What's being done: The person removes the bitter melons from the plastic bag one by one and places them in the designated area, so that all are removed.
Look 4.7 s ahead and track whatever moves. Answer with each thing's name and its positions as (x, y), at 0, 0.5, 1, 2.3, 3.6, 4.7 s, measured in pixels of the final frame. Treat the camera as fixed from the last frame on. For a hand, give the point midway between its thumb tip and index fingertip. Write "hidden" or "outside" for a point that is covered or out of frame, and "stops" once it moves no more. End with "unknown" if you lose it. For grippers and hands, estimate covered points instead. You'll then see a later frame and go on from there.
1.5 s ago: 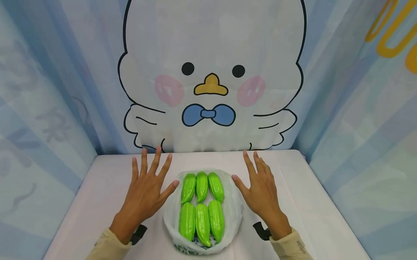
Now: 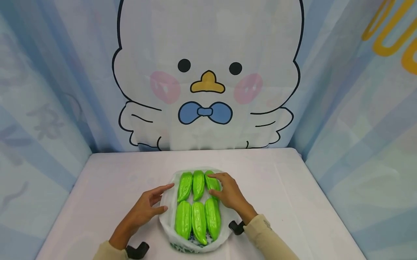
green bitter melon: (212, 184) (212, 184) (212, 184) (218, 182) (241, 175) (243, 182)
right hand: (210, 182) (209, 183) (210, 182) (217, 180) (241, 172) (243, 178)

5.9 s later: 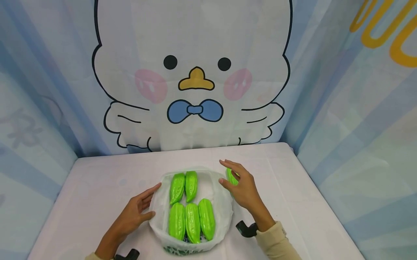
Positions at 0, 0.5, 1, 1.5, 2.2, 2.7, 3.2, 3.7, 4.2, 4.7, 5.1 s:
green bitter melon: (191, 186) (191, 186) (191, 186) (191, 186) (194, 185) (196, 185) (198, 185) (205, 181) (212, 177) (223, 172) (235, 171)
right hand: (221, 171) (201, 180) (194, 183) (190, 182) (192, 182) (193, 182) (196, 182) (202, 179) (210, 174) (221, 170) (233, 168)

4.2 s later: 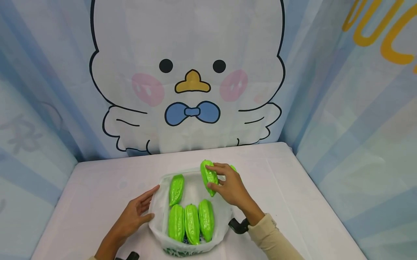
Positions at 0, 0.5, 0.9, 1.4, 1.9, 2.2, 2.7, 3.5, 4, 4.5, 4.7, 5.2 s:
green bitter melon: (209, 178) (220, 173) (231, 171) (244, 171) (251, 176) stops
right hand: (208, 175) (218, 170) (231, 168) (244, 169) (249, 173) (250, 174) (249, 174) (247, 169) (233, 170) (217, 174) (211, 175) (200, 180)

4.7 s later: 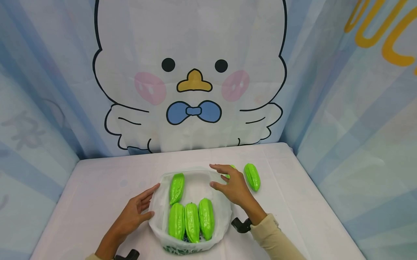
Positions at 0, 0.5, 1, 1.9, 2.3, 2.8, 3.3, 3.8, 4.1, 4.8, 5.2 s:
green bitter melon: (177, 188) (177, 188) (177, 188) (177, 188) (177, 188) (176, 188) (176, 188) (178, 188) (179, 187) (184, 185) (192, 181)
right hand: (212, 174) (200, 179) (189, 182) (179, 184) (178, 185) (175, 184) (173, 185) (175, 184) (177, 184) (182, 182) (191, 178)

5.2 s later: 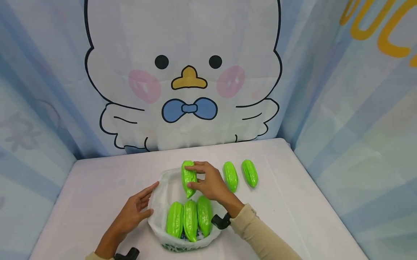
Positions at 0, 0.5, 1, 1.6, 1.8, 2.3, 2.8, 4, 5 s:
green bitter melon: (189, 179) (202, 175) (216, 172) (233, 167) (239, 166) (248, 165) (258, 166) (267, 171) (267, 171)
right hand: (188, 176) (201, 172) (215, 169) (234, 164) (239, 163) (248, 162) (258, 162) (266, 167) (266, 165)

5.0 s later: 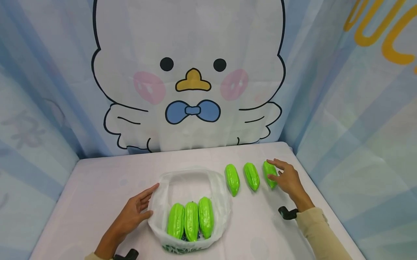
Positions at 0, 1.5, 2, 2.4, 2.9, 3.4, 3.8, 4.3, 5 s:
green bitter melon: (206, 217) (206, 217) (206, 217) (206, 217) (206, 215) (207, 214) (208, 213) (216, 209) (239, 204)
right hand: (268, 168) (233, 188) (217, 199) (208, 207) (203, 212) (203, 211) (205, 210) (214, 206) (237, 201)

